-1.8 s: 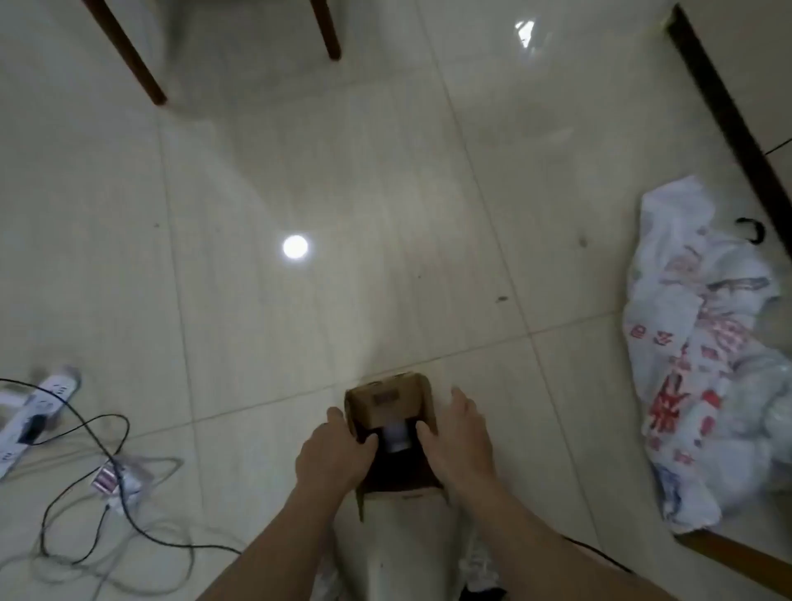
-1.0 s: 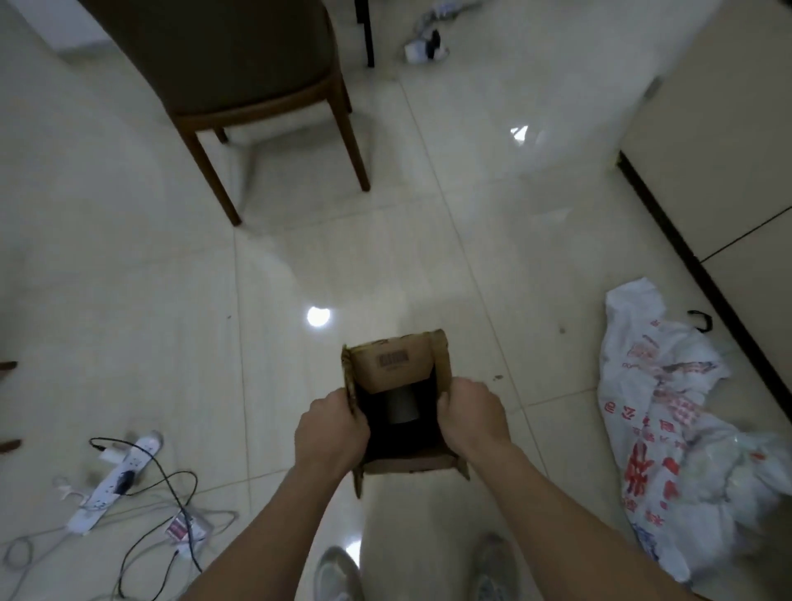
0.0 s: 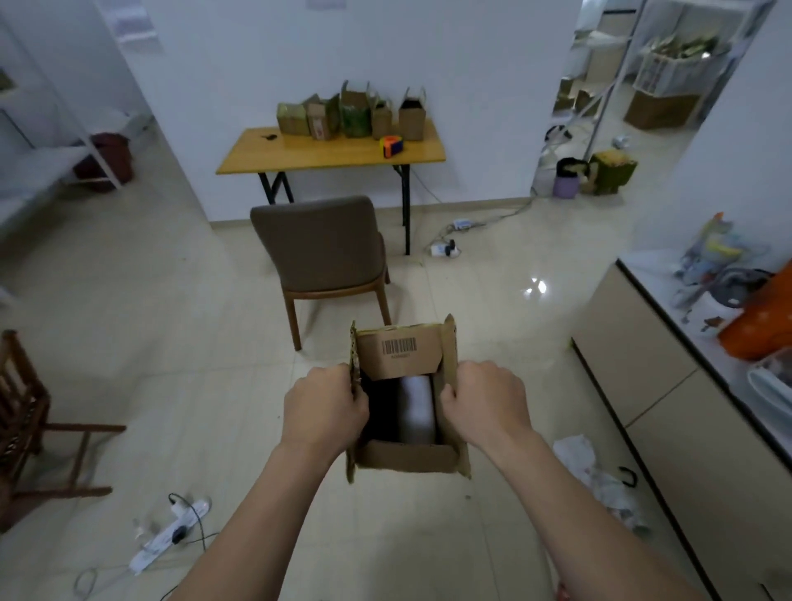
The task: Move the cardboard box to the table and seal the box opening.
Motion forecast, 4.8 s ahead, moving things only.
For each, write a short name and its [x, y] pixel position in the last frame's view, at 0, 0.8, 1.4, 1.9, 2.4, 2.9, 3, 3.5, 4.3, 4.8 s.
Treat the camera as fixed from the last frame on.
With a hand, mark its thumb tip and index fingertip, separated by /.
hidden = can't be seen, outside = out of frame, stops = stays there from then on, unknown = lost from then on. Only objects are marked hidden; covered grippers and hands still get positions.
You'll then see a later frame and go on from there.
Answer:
cardboard box with yellow tape and barcode flap: [403, 399] [403, 282] [434, 215] [446, 174] [432, 136] [431, 113] [433, 109] [428, 93] [388, 86] [384, 82]
left hand: [353, 381]/[345, 393] [366, 270]/[364, 260] [410, 201]/[408, 202] [424, 162]/[422, 162] [412, 128]/[411, 127] [413, 107]/[412, 105] [416, 102]/[414, 101] [411, 86]/[410, 83] [375, 83]/[372, 81] [371, 79]/[370, 77]
right hand: [455, 382]/[466, 399] [438, 272]/[444, 284] [459, 204]/[462, 204] [470, 165]/[467, 158] [452, 128]/[450, 127] [447, 108]/[447, 107] [449, 103]/[448, 102] [442, 88]/[442, 86] [400, 83]/[401, 70] [395, 82]/[396, 69]

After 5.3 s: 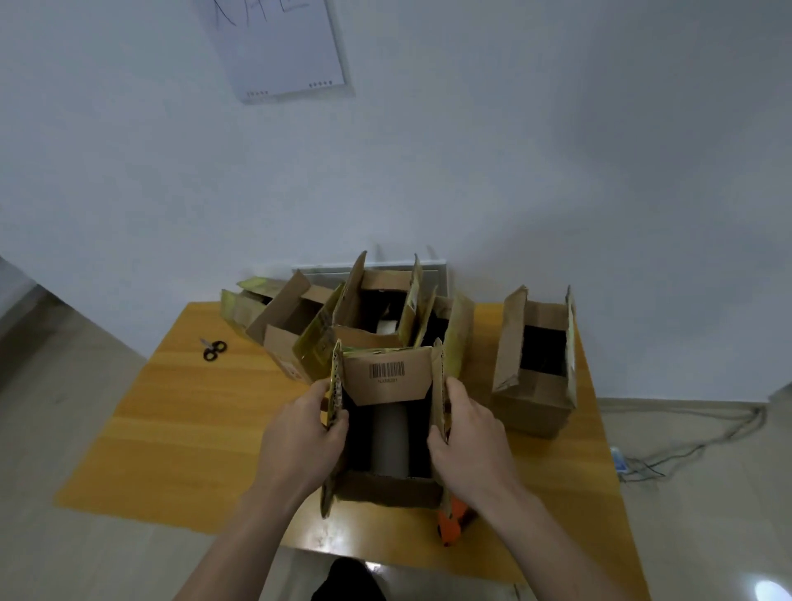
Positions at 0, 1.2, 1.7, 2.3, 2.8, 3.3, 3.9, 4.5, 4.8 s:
cardboard box with yellow tape and barcode flap: [387, 427] [310, 434] [297, 471] [279, 479] [289, 473] [294, 470] [302, 453] [302, 452] [297, 462]
left hand: [345, 405]/[345, 391] [280, 401]/[270, 394] [257, 418]/[257, 378] [234, 415]/[246, 402] [235, 427]/[240, 419] [288, 423]/[268, 368] [278, 411]/[285, 399] [293, 434]/[304, 388] [291, 479]/[310, 414]
right hand: [430, 419]/[442, 361] [329, 403]/[340, 380] [299, 436]/[321, 406] [276, 485]/[269, 473] [297, 462]/[293, 462] [326, 460]/[339, 435] [320, 431]/[321, 414] [315, 428]/[325, 395] [328, 422]/[324, 398]

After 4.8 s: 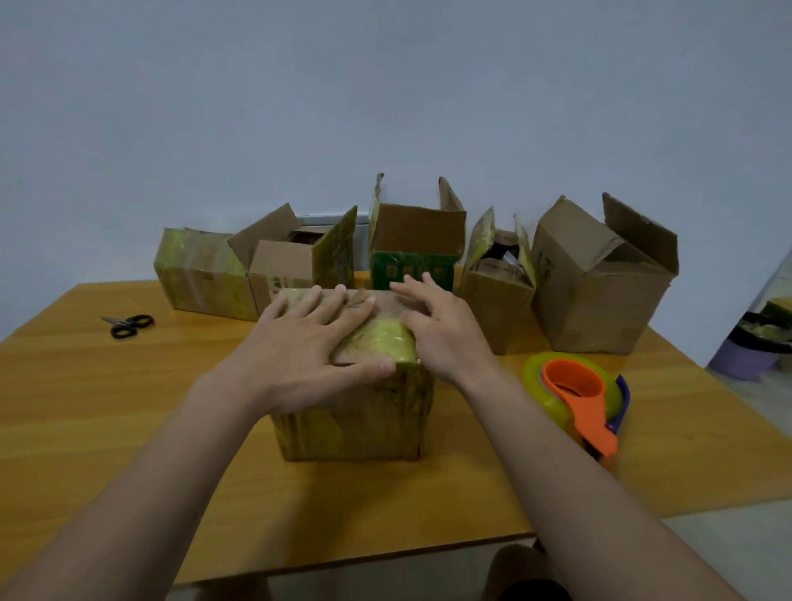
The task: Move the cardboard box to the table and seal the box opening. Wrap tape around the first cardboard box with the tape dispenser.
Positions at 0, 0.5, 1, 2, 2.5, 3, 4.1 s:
blue and orange tape dispenser with yellow roll: [577, 397] [578, 421] [547, 387] [523, 364] [519, 373] [519, 381] [527, 414]
left hand: [383, 358]/[375, 295] [474, 370]/[437, 285] [567, 432]/[536, 365] [544, 434]/[538, 394] [531, 453]/[527, 434] [552, 455]/[532, 442] [559, 408]/[536, 381]
right hand: [405, 303]/[390, 279] [528, 398]/[543, 371] [519, 371]/[549, 326] [510, 355]/[547, 304] [501, 363]/[536, 313] [493, 376]/[523, 321] [502, 461]/[501, 385]

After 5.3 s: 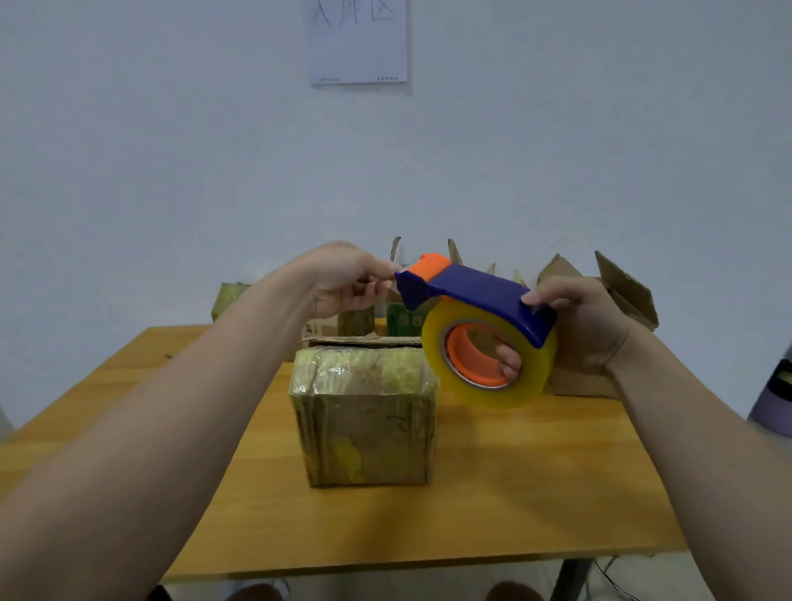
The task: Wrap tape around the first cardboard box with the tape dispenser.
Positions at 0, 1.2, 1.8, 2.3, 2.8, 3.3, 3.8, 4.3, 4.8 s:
cardboard box with yellow tape and barcode flap: [368, 409] [368, 409] [368, 409] [368, 409] [363, 410] [366, 408] [350, 407] stops
blue and orange tape dispenser with yellow roll: [480, 327] [398, 316] [386, 323] [382, 327] [389, 322] [429, 320] [469, 335] [480, 328] [474, 352]
left hand: [389, 277]/[400, 280] [292, 330]/[294, 333] [290, 368]/[294, 371] [292, 341]/[297, 320] [339, 383]/[343, 333] [375, 402]/[371, 329] [343, 411]/[361, 334] [359, 411]/[366, 346] [429, 406]/[418, 339]
right hand: [520, 310]/[478, 318] [388, 276]/[379, 298] [367, 282]/[371, 302] [355, 285]/[362, 305] [378, 281]/[377, 303] [422, 271]/[420, 300] [470, 282]/[463, 320] [476, 283]/[471, 314] [477, 313]/[475, 349]

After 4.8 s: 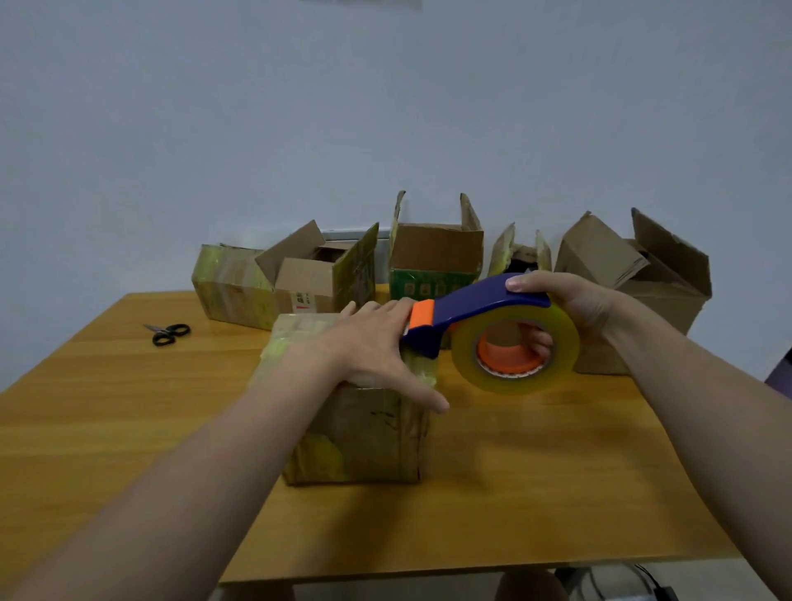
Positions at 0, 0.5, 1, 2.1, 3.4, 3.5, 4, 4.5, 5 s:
blue and orange tape dispenser with yellow roll: [501, 333] [529, 347] [533, 342] [536, 327] [503, 362] [505, 355] [501, 274] [387, 273] [374, 279]
left hand: [444, 399]/[428, 314] [430, 398]/[431, 310] [432, 400]/[444, 305] [434, 399]/[450, 303] [439, 389]/[438, 304] [442, 350]/[437, 308] [448, 313]/[409, 296] [303, 330]/[294, 304] [353, 333]/[337, 297]
right hand: [507, 286]/[501, 328] [537, 303]/[513, 335] [516, 303]/[520, 338] [508, 294]/[527, 321] [431, 358]/[473, 353] [436, 347]/[471, 337] [473, 225]/[514, 258] [400, 249]/[386, 269] [388, 259]/[371, 268]

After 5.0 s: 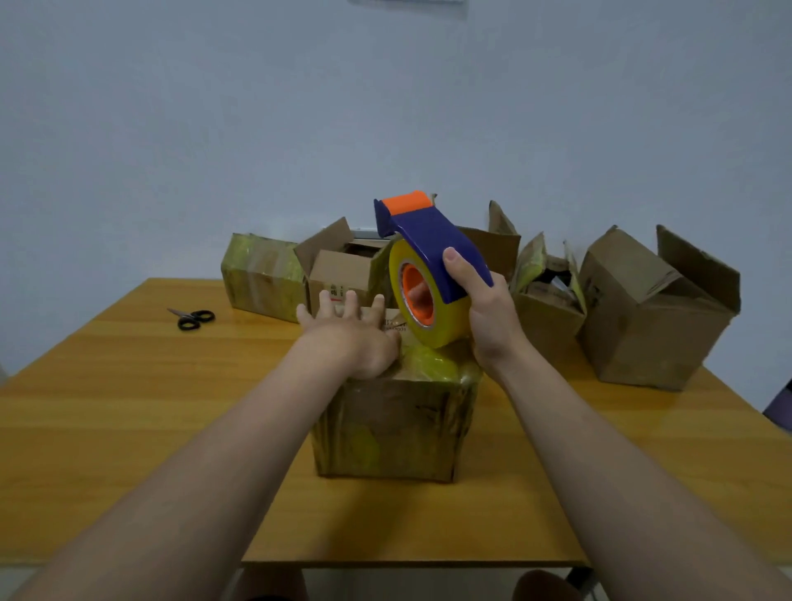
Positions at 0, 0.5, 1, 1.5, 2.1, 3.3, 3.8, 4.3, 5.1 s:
cardboard box with yellow tape and barcode flap: [390, 394] [389, 390] [389, 386] [393, 396] [395, 396] [422, 418] stops
blue and orange tape dispenser with yellow roll: [429, 270] [495, 260] [519, 260] [454, 265] [482, 269] [510, 312] [521, 331] [593, 364] [591, 367]
left hand: [394, 325]/[377, 290] [507, 347]/[457, 305] [488, 360]/[474, 326] [373, 315]/[362, 282] [402, 326]/[379, 313] [400, 259]/[415, 299] [389, 317]/[398, 329] [376, 387]/[375, 402] [382, 401]/[373, 407]
right hand: [447, 251]/[425, 260] [511, 240]/[490, 255] [529, 252]/[509, 257] [464, 256]/[443, 279] [521, 243]/[486, 247] [540, 244]/[484, 279] [530, 265]/[496, 319] [583, 307]/[570, 355] [589, 332]/[560, 365]

